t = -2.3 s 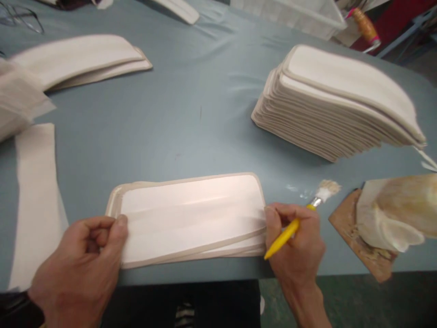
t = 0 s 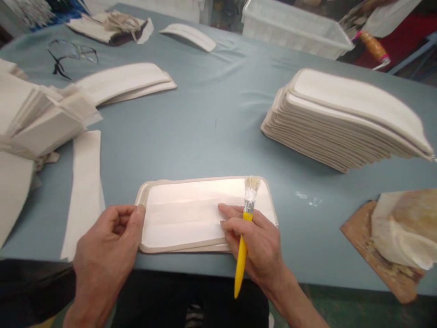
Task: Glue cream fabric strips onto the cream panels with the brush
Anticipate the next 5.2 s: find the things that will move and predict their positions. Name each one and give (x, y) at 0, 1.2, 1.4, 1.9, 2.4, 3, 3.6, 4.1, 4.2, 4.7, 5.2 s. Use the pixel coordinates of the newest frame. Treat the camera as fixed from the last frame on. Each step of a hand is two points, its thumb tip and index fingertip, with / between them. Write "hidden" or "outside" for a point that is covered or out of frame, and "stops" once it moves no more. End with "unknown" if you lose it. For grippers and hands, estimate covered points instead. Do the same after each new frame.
yellow-handled glue brush: (245, 232) (267, 224) (270, 222) (270, 221) (277, 222) (301, 222) (306, 226) (296, 224) (294, 221) (288, 219) (282, 217)
cream fabric strip: (201, 213) (205, 209) (206, 209) (206, 207) (203, 211) (207, 210) (207, 212) (211, 209) (211, 210) (211, 205) (206, 210)
cream panel with beige trim: (203, 214) (203, 214) (203, 214) (203, 214) (203, 214) (203, 214) (203, 214) (212, 211) (212, 212) (212, 206) (206, 210)
right hand: (230, 223)/(221, 229) (250, 222)/(248, 216) (252, 222)/(250, 214) (253, 220)/(251, 211) (259, 219)/(258, 211) (286, 215)/(282, 209) (292, 213)/(284, 209) (279, 214)/(282, 208) (269, 213)/(276, 205) (267, 211)/(272, 203) (268, 210)/(269, 200)

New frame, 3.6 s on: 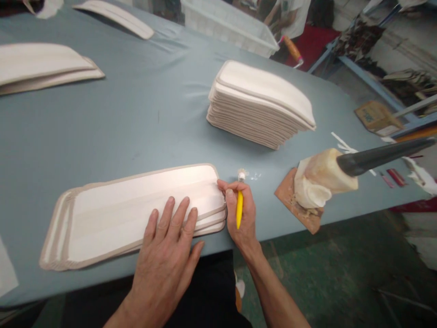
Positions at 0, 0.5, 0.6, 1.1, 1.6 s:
yellow-handled glue brush: (240, 199) (235, 199) (235, 197) (232, 198) (227, 197)
cream fabric strip: (147, 209) (156, 206) (160, 207) (156, 202) (152, 207)
cream panel with beige trim: (147, 210) (156, 207) (158, 208) (159, 202) (156, 208)
right hand: (229, 191)/(225, 189) (220, 194)/(225, 189) (214, 196)/(222, 188) (213, 195)/(221, 187) (214, 193)/(217, 185)

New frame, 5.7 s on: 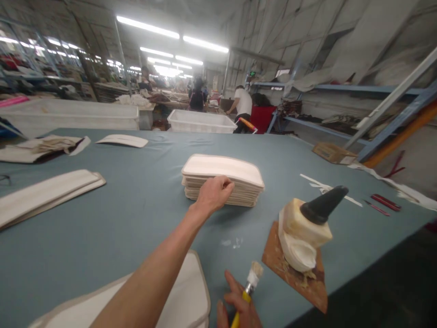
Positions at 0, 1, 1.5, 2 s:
yellow-handled glue brush: (246, 297) (225, 318) (224, 325) outside
cream panel with beige trim: (223, 169) (146, 191) stops
cream panel with beige trim: (137, 301) (140, 321) outside (163, 314)
left hand: (241, 183)/(232, 187) outside outside outside
right hand: (226, 297)/(223, 299) (195, 321)/(215, 295) unknown

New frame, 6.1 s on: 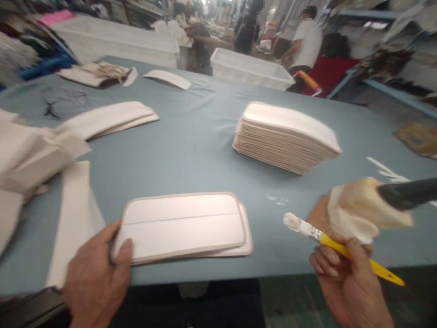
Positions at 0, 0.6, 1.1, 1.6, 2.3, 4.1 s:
yellow-handled glue brush: (338, 247) (190, 226) (157, 222) (150, 224) (147, 219) (246, 225)
left hand: (125, 241)/(116, 223) (117, 252)/(108, 237) (113, 256)/(104, 248) (114, 257)/(106, 247) (115, 256)/(105, 246) (119, 253)/(110, 240)
right hand: (339, 232)/(327, 241) (180, 214)/(186, 228) (145, 208)/(154, 225) (133, 214)/(144, 230) (133, 206)/(147, 221) (229, 208)/(232, 223)

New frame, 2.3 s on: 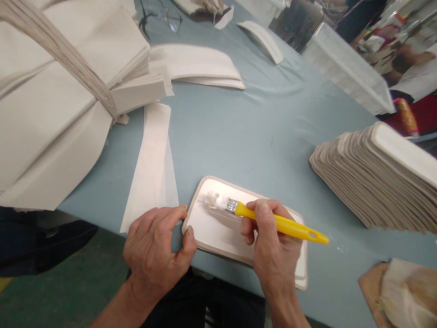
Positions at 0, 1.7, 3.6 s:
yellow-handled glue brush: (265, 219) (381, 288) (379, 298)
right hand: (257, 197)/(247, 214) (361, 254)/(333, 262) (364, 283)/(354, 287)

